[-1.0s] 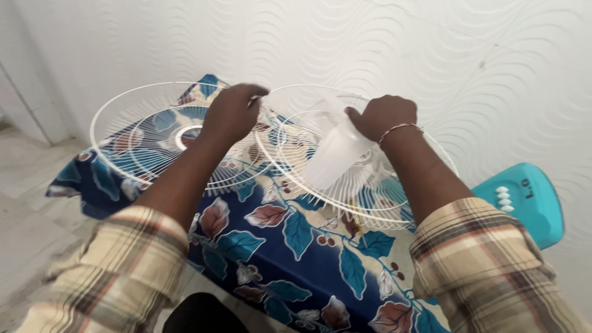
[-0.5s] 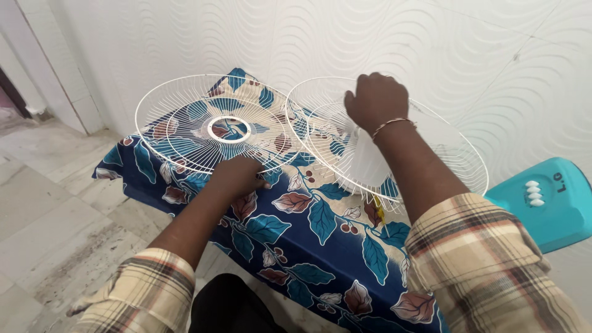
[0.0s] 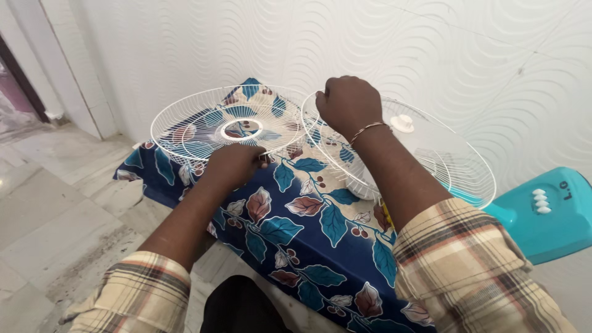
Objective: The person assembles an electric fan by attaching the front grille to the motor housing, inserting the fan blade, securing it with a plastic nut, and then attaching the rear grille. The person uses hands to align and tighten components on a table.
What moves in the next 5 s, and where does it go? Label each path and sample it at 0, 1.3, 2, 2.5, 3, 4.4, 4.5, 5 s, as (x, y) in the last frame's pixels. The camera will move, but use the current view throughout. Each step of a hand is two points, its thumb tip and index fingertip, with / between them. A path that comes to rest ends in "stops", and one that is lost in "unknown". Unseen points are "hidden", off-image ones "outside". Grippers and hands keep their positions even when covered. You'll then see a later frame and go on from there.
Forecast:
white wire fan grille with center ring: (235, 125) (206, 52) (203, 30) (355, 92) (417, 136) (405, 138) stops
left hand: (263, 163)/(262, 156) (157, 51)/(179, 61) (88, 79)/(106, 48) (249, 84)/(256, 81) (339, 100)/(305, 94) (329, 105)/(306, 99) (327, 100)/(306, 95) (315, 103)/(301, 97)
right hand: (319, 94)/(331, 102) (288, 91)/(299, 94) (318, 49)/(342, 33) (474, 90)/(479, 86) (524, 161)/(532, 156) (519, 162)/(500, 151) (522, 161)/(497, 151) (517, 158)/(493, 146)

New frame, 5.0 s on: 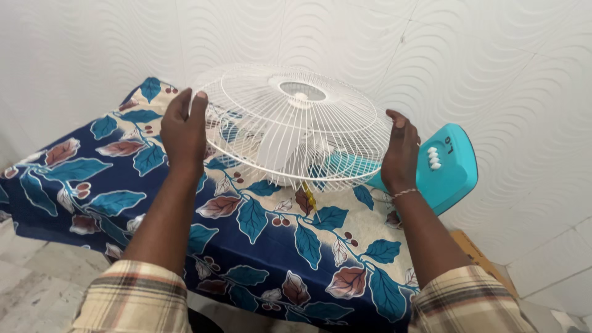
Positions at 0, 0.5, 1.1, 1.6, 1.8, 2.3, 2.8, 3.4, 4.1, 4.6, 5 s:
left hand: (201, 95)/(190, 91) (203, 93)/(191, 88) (203, 93)/(190, 87) (160, 75)/(174, 86) (170, 73)/(173, 75) (189, 73)/(208, 77) (186, 73)/(210, 74) (193, 76)/(204, 76) (194, 73)/(193, 79) (193, 77)/(196, 79) (192, 78)/(196, 82)
right hand: (402, 121)/(387, 114) (404, 121)/(388, 114) (409, 117)/(398, 113) (403, 115)/(395, 113) (399, 114)/(393, 108) (394, 110)/(381, 113) (393, 112)/(392, 124) (401, 112)/(385, 116) (415, 103)/(394, 110) (412, 106)/(395, 111) (408, 106)/(396, 113)

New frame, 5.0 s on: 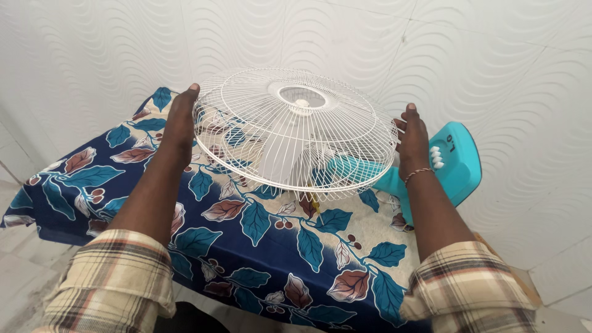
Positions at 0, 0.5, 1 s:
left hand: (193, 87)/(199, 91) (176, 64)/(167, 58) (277, 108)/(256, 52)
right hand: (413, 107)/(402, 115) (402, 90)/(403, 94) (299, 124)/(315, 69)

